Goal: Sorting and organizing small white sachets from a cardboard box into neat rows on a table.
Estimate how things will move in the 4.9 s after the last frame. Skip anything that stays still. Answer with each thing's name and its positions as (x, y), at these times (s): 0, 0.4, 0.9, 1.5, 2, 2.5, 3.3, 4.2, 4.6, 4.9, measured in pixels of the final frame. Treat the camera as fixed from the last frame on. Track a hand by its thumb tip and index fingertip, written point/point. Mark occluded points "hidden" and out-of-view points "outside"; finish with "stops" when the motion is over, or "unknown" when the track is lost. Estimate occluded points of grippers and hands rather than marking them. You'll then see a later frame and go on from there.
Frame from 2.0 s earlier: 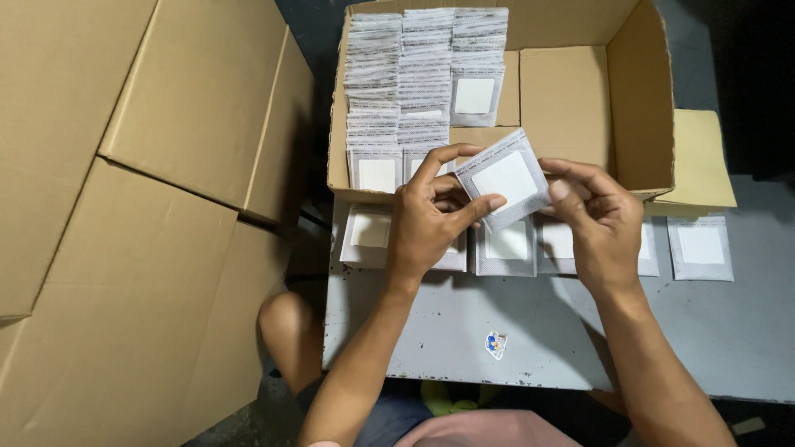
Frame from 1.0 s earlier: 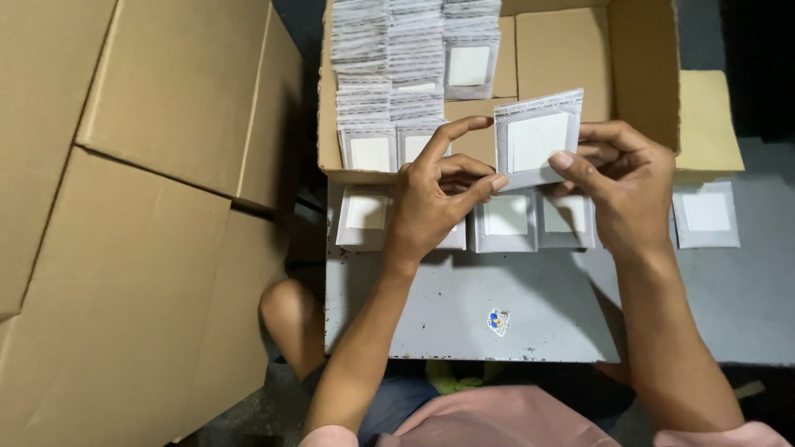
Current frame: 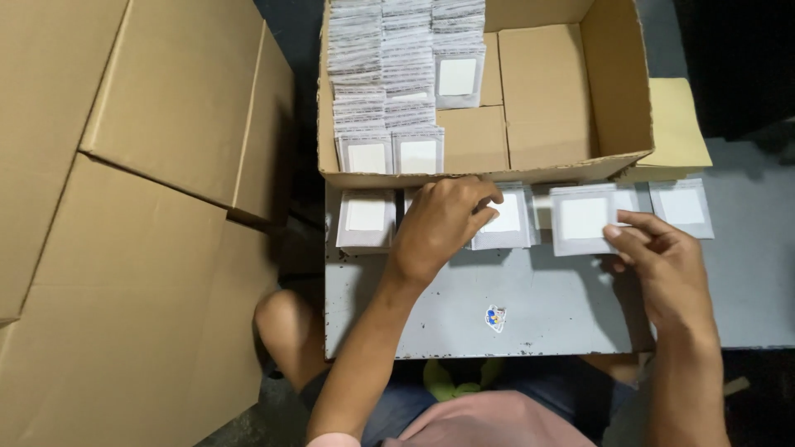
small white sachet: (584, 220) (557, 209) stops
small white sachet: (457, 77) (457, 77) (457, 77) (457, 77) (457, 77) (457, 77) (454, 67) (466, 121) (469, 113) (475, 117)
left hand: (495, 214)/(495, 201) (493, 214)/(495, 201) (493, 214)/(496, 200) (496, 214)/(498, 192) (483, 166)/(482, 151) (418, 151)/(415, 139) (425, 149)/(415, 153) (453, 143)/(429, 127) (463, 140)/(434, 121) (462, 146)/(437, 129)
right hand: (607, 232)/(612, 220) (579, 217)/(583, 204) (573, 219)/(583, 202) (576, 217)/(589, 200) (560, 141)/(565, 128) (463, 65)/(482, 57) (461, 54)/(480, 52) (491, 104)/(496, 88) (476, 155)/(474, 85) (472, 143)/(469, 112)

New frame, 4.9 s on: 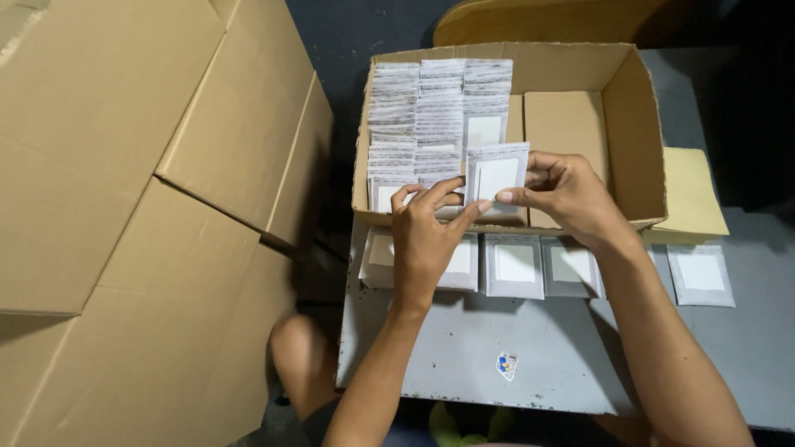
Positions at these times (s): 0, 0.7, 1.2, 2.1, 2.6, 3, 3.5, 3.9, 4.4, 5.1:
small white sachet: (497, 179) (497, 194) (504, 191) (505, 189) (511, 188) (508, 182) (512, 186) (494, 186) (485, 175) (491, 173)
left hand: (483, 204)/(462, 186) (478, 193)/(469, 195) (494, 203)/(478, 197) (477, 195)/(472, 183) (486, 198)/(481, 207) (479, 190)/(478, 203) (480, 192)/(470, 191) (481, 196)/(475, 201) (487, 206)/(459, 178) (466, 195)/(461, 178)
right hand: (492, 202)/(492, 175) (492, 205)/(484, 180) (519, 172)/(521, 164) (509, 180)/(511, 167) (506, 183)/(509, 169) (500, 192)/(506, 143) (505, 201)/(517, 183) (526, 198)/(506, 196) (502, 211)/(502, 180) (515, 170)/(526, 152)

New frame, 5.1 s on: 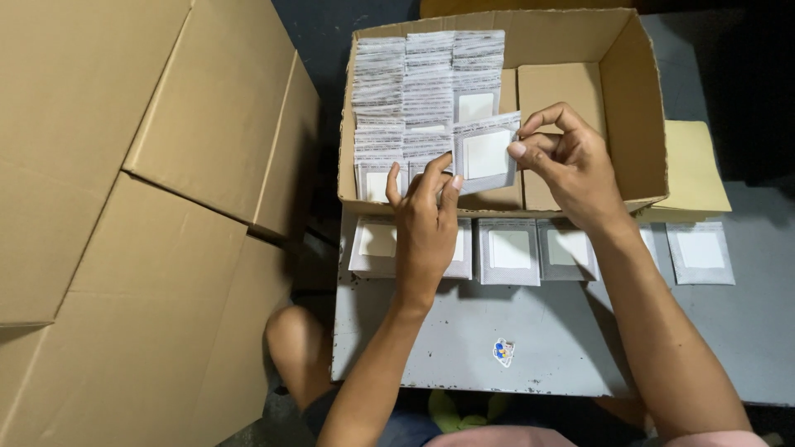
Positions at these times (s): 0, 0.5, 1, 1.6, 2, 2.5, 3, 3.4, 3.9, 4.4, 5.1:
small white sachet: (486, 154) (489, 156) (498, 176) (501, 176) (504, 155) (564, 110) (631, 226) (593, 254) (577, 250) stops
left hand: (460, 179)/(454, 160) (470, 178)/(468, 179) (476, 181)/(474, 183) (477, 184)/(475, 189) (474, 182)/(471, 187) (493, 199)/(476, 210) (511, 216)/(507, 207) (526, 259)/(523, 243) (530, 264)/(529, 245) (529, 263)/(529, 242) (536, 258)/(529, 236)
right hand: (511, 150)/(522, 129) (502, 160)/(523, 138) (507, 152)/(506, 150) (514, 143)/(502, 139) (513, 153)/(518, 138) (579, 121)/(586, 105) (645, 237)/(677, 214) (617, 258)/(626, 241) (593, 254)/(615, 234) (595, 252)/(615, 234) (578, 264)/(596, 242)

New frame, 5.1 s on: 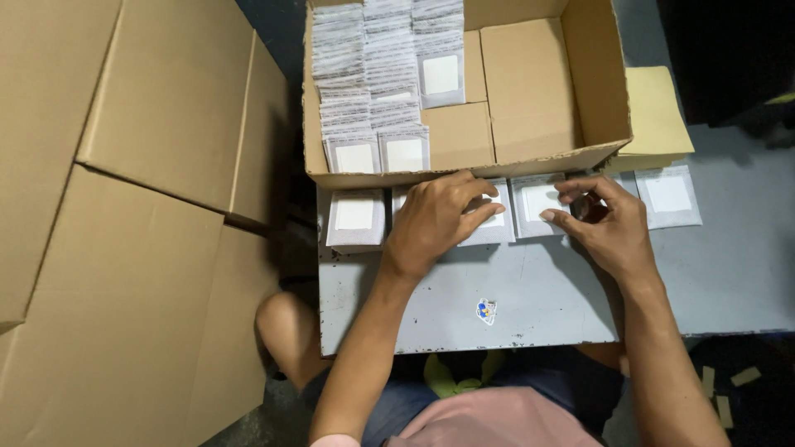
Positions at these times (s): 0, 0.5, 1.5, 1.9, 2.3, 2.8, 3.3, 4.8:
small white sachet: (441, 75) (441, 75) (440, 80) (439, 74) (450, 85) (436, 123) (442, 116) (463, 145)
left hand: (501, 211)/(492, 190) (439, 164)/(436, 148) (387, 164)/(392, 144) (385, 160)/(394, 148) (389, 144)/(370, 104) (420, 155)/(403, 132) (426, 146)/(412, 127) (439, 151)/(431, 136)
right hand: (544, 214)/(560, 191) (552, 181)/(562, 171) (448, 96)/(469, 98) (451, 91)/(466, 86) (462, 124)/(460, 113) (456, 155)/(456, 111) (462, 159)/(471, 88) (476, 134)/(478, 112)

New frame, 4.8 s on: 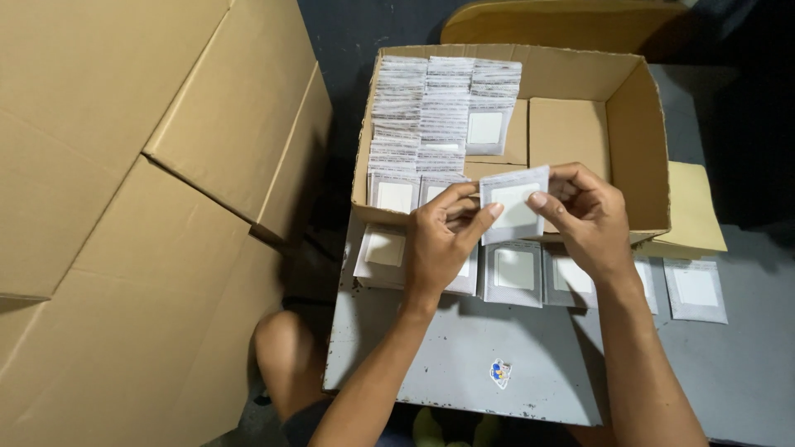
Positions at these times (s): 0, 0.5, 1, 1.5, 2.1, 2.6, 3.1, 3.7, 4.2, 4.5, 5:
small white sachet: (514, 205) (516, 229) (525, 218) (533, 190) (518, 181) (514, 220) (521, 226) (508, 223) (507, 214) (509, 219) (488, 200)
left hand: (500, 208)/(491, 193) (498, 205)/(502, 211) (518, 221)/(506, 206) (516, 216)/(508, 207) (505, 210)/(492, 199) (490, 202)/(490, 171) (513, 230)/(495, 171) (500, 219)/(478, 164) (502, 210)/(470, 156) (499, 210)/(467, 157) (475, 193)/(453, 164)
right hand: (530, 198)/(535, 178) (527, 204)/(531, 203) (540, 190)/(543, 187) (531, 188)/(542, 188) (521, 206)/(536, 191) (521, 210)/(536, 199) (528, 203)/(543, 157) (540, 207)/(548, 169) (537, 206)/(545, 157) (533, 207)/(539, 160) (525, 217)/(530, 157)

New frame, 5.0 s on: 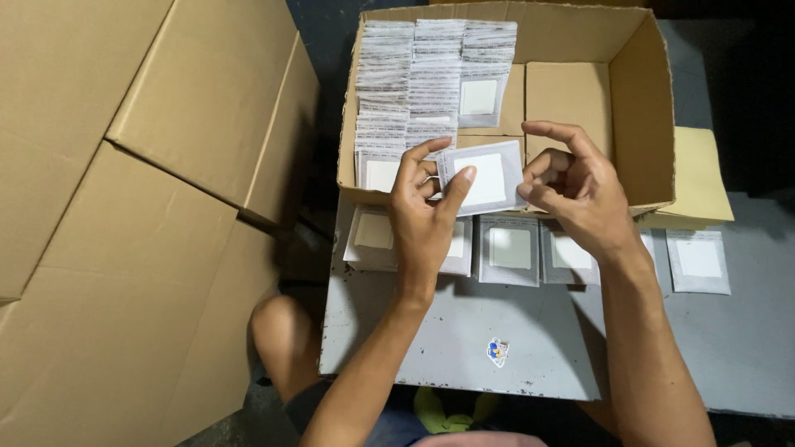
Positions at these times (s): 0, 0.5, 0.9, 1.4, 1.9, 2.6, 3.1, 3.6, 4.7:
small white sachet: (481, 178) (481, 181) (481, 179) (493, 186) (495, 187) (493, 192) (501, 167) (508, 168) (519, 166)
left hand: (466, 170)/(442, 139) (473, 172)/(444, 138) (473, 171)/(444, 137) (482, 178)/(448, 135) (487, 185)/(446, 132) (492, 185)/(456, 132) (481, 177)/(438, 129) (491, 182)/(448, 130) (504, 188)/(487, 161)
right hand: (521, 195)/(526, 128) (516, 205)/(518, 131) (519, 201)/(522, 131) (521, 194)/(526, 128) (530, 177)/(539, 120) (520, 184)/(528, 128) (520, 174)/(538, 122) (521, 178)/(544, 115) (519, 178)/(527, 152)

